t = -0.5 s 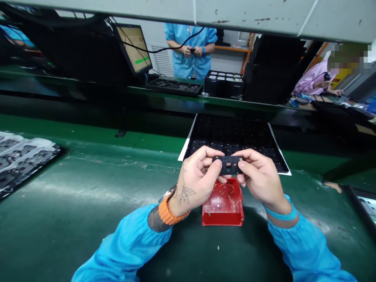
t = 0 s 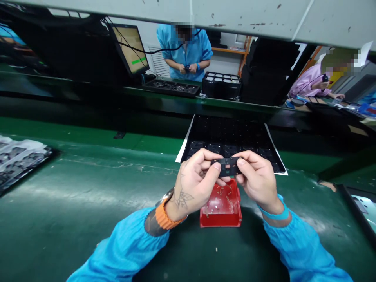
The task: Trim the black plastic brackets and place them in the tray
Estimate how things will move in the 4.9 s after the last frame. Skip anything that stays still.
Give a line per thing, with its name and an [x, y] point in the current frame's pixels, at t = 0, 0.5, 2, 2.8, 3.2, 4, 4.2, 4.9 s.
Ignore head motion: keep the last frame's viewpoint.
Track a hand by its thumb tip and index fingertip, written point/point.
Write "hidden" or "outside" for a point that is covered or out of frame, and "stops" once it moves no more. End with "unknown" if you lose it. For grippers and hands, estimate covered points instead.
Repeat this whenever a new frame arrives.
black plastic bracket: [227, 167] [231, 169] [230, 168] [234, 170] [224, 172] [220, 177] [220, 176] [227, 174]
left hand: [224, 163]/[221, 162] [228, 167]/[226, 166] [225, 167]/[224, 165] [230, 168]/[227, 166] [223, 159]/[219, 158] [217, 165]/[214, 169] [217, 162]/[215, 166] [224, 169]/[224, 162]
right hand: [235, 158]/[230, 161] [238, 159]/[232, 164] [237, 158]/[234, 162] [241, 161]/[238, 165] [229, 167]/[230, 171] [223, 174]/[229, 181] [222, 172]/[228, 178] [230, 169]/[232, 177]

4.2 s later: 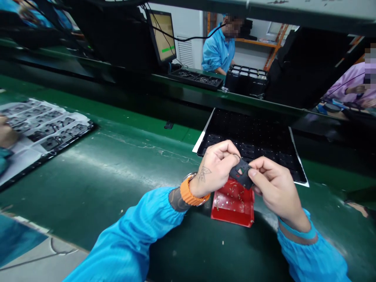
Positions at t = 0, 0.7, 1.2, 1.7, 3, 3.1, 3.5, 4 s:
black plastic bracket: [242, 172] [251, 172] [252, 175] [252, 176] [257, 175] [258, 175] [258, 177] [259, 179]
left hand: [242, 158]/[238, 161] [250, 166]/[251, 160] [248, 168]/[251, 163] [246, 166]/[248, 166] [256, 176]/[262, 175] [256, 177]/[263, 176] [257, 179]/[265, 177] [255, 181]/[269, 182]
right hand: [245, 169]/[249, 177] [255, 168]/[255, 177] [256, 171]/[257, 180] [258, 172]/[256, 181] [258, 176]/[258, 177] [258, 177]/[258, 178] [256, 179]/[259, 180] [258, 179]/[258, 183]

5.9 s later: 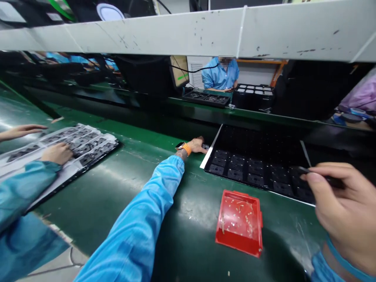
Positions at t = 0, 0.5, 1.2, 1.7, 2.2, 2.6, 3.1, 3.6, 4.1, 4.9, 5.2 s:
black plastic bracket: [320, 176] [282, 190] [275, 197] [272, 199] [266, 198] [267, 201] [269, 197] [268, 200] [268, 204] [286, 209] [281, 211]
black plastic bracket: [204, 146] [192, 178] [189, 192] stops
left hand: [209, 145]/[207, 142] [198, 181]/[200, 176] [273, 212]/[270, 204] [272, 217]/[266, 218] [266, 206]/[262, 209] [265, 212]/[273, 198] [265, 208]/[273, 212] [263, 197]/[269, 198] [264, 198]/[262, 204] [266, 202]/[267, 197] [268, 204]/[268, 205]
right hand: [302, 172]/[304, 174] [276, 185]/[272, 190] [273, 204]/[272, 214] [272, 212]/[266, 221] [263, 211]/[257, 219] [268, 208]/[265, 217] [266, 210]/[259, 217] [266, 202]/[264, 208] [263, 200]/[257, 206] [268, 198]/[270, 198] [268, 201]/[264, 205]

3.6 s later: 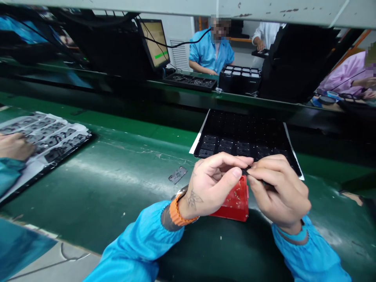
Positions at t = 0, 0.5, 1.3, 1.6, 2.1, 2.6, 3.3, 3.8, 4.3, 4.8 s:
black plastic bracket: [249, 170] [249, 174] [264, 175] [260, 178] [257, 177] [257, 178] [253, 178] [253, 174] [247, 175] [246, 176]
left hand: [245, 168]/[250, 168] [246, 169]/[244, 174] [247, 172]/[249, 168] [249, 173]/[249, 174] [260, 178]/[246, 169] [258, 175]/[246, 168] [257, 172]/[244, 169] [251, 171]/[243, 165] [241, 166]/[235, 169] [239, 167]/[233, 171]
right hand: [248, 173]/[246, 177] [245, 172]/[240, 177] [250, 169]/[251, 168] [250, 172]/[246, 174] [250, 169]/[248, 167] [249, 169]/[249, 163] [248, 167]/[244, 162] [247, 165]/[244, 163] [243, 167]/[240, 169] [241, 167]/[238, 169]

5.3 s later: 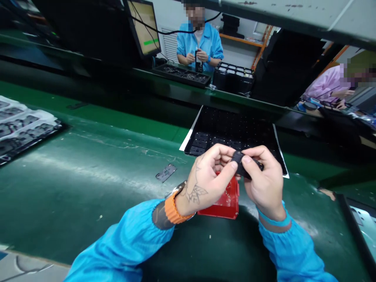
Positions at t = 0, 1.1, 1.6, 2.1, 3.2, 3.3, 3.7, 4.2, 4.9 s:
black plastic bracket: [244, 164] [232, 164] [230, 164] [232, 166] [235, 177] [234, 177] [227, 163] [229, 163] [283, 135]
left hand: [238, 163]/[238, 157] [233, 168]/[238, 163] [227, 166]/[235, 165] [230, 167]/[237, 165] [232, 171]/[240, 172] [232, 172]/[240, 172] [228, 155]/[231, 154] [228, 158]/[233, 158] unknown
right hand: [243, 155]/[241, 157] [239, 165]/[236, 169] [235, 165]/[235, 172] [238, 165]/[238, 171] [245, 173]/[243, 180] [244, 173]/[243, 180] [237, 164]/[233, 166] [235, 178]/[237, 185] [283, 134]/[280, 133]

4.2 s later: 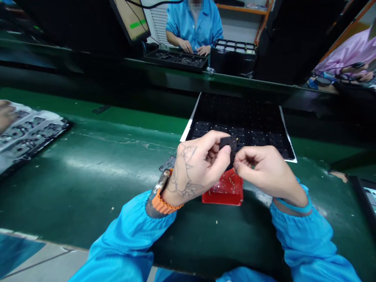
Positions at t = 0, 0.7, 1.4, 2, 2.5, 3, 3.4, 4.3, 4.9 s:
black plastic bracket: [228, 152] [289, 117] [272, 120] hidden hidden hidden hidden hidden hidden
black plastic bracket: [167, 164] [167, 164] [167, 164] [166, 165] [214, 146] [227, 145] [230, 146] [228, 147] [227, 153]
right hand: [236, 166]/[238, 174] [289, 116]/[286, 115] [272, 116]/[274, 114] unknown

